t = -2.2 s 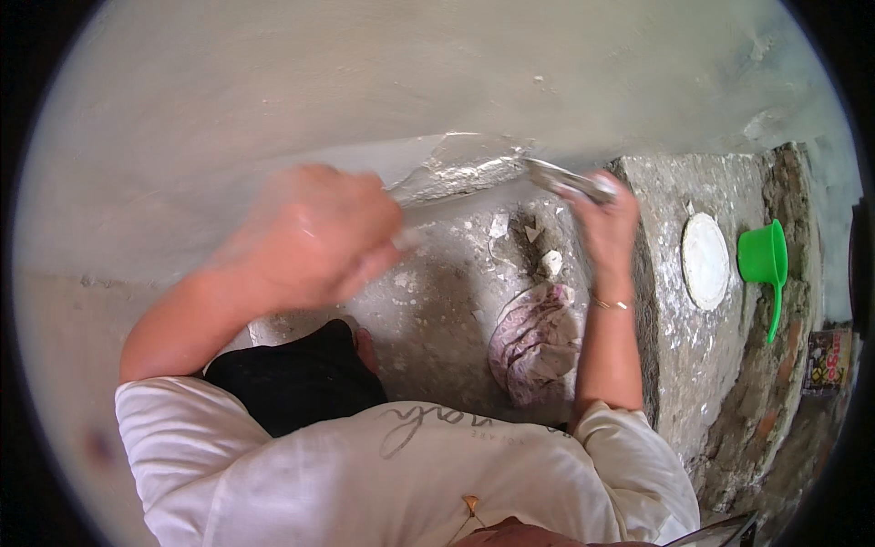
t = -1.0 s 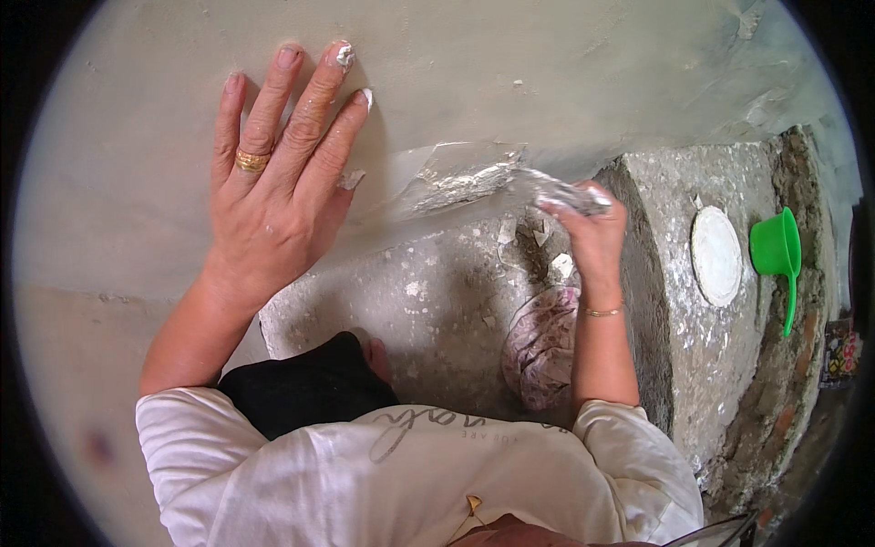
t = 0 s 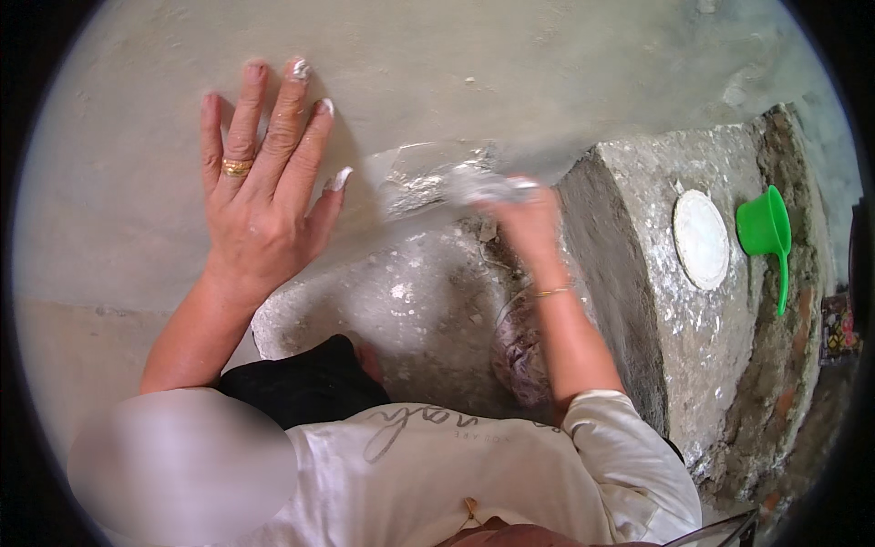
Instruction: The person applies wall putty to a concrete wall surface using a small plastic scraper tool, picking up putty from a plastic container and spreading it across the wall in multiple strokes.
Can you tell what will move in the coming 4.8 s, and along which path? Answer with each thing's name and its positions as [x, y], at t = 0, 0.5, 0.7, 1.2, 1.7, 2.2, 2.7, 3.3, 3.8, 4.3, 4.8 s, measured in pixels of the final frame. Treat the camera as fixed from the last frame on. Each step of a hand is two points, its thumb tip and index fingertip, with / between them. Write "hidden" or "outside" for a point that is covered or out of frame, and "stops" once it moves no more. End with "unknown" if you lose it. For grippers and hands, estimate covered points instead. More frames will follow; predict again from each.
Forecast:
small putty scraper: [489, 187] [695, 196] [754, 242] [709, 232] [718, 216] [712, 236] [695, 221] [698, 232] [720, 245] [715, 241] [488, 257]
left hand: [312, 173]/[325, 107] [332, 174]/[344, 112] [418, 231]/[457, 183] [644, 286]/[655, 230] [666, 285]/[655, 226] [670, 295]/[661, 231] [664, 300]/[661, 233] [663, 302]/[663, 234] [661, 299]/[663, 232] [460, 362]/[479, 313] [394, 328]/[394, 318]
right hand: [468, 208]/[467, 195] [694, 208]/[694, 200] [756, 253]/[759, 233] [719, 239]/[719, 239] [722, 225]/[720, 228] [715, 242]/[718, 240] [703, 231]/[702, 230] [711, 245]/[704, 234] [727, 248]/[726, 245] [725, 249]/[719, 229] [506, 253]/[502, 246]

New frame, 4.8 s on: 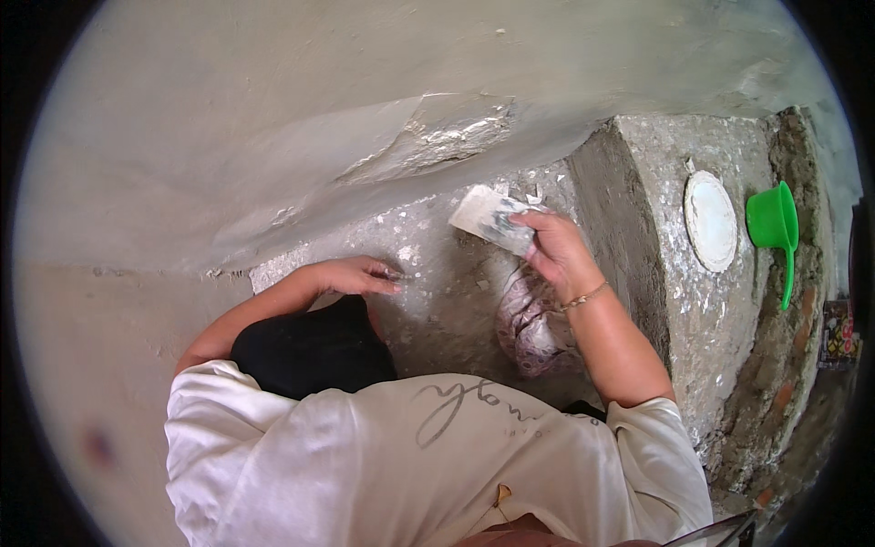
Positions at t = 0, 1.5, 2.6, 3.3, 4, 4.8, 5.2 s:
small putty scraper: [496, 220] [465, 167] [493, 179] [468, 168] [505, 147] [437, 187] [585, 142]
left hand: [396, 291]/[397, 282] [404, 270]/[411, 266] [403, 264]/[406, 268] [407, 263]/[409, 267] [406, 263]/[408, 267] [410, 265]/[413, 265] [404, 268]/[402, 276]
right hand: [514, 217]/[510, 210] [490, 155]/[485, 157] [517, 161]/[516, 159] [491, 180]/[485, 175] [521, 164]/[516, 154] [470, 189]/[471, 184] [590, 163]/[594, 148]

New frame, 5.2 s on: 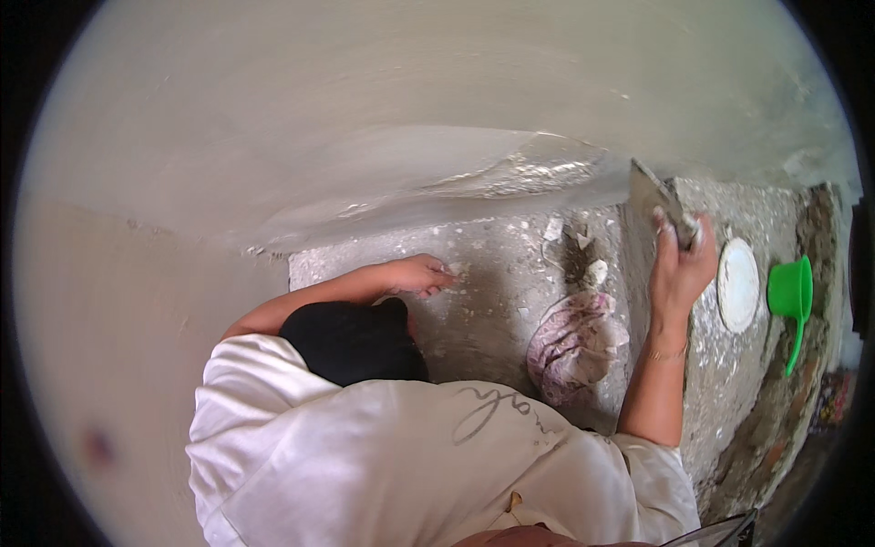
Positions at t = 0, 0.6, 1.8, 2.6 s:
small putty scraper: [662, 202] [587, 200] [527, 176] [472, 190]
right hand: [662, 222]/[668, 210] [607, 229]/[609, 214] [545, 200]/[545, 182] [505, 202]/[499, 192]

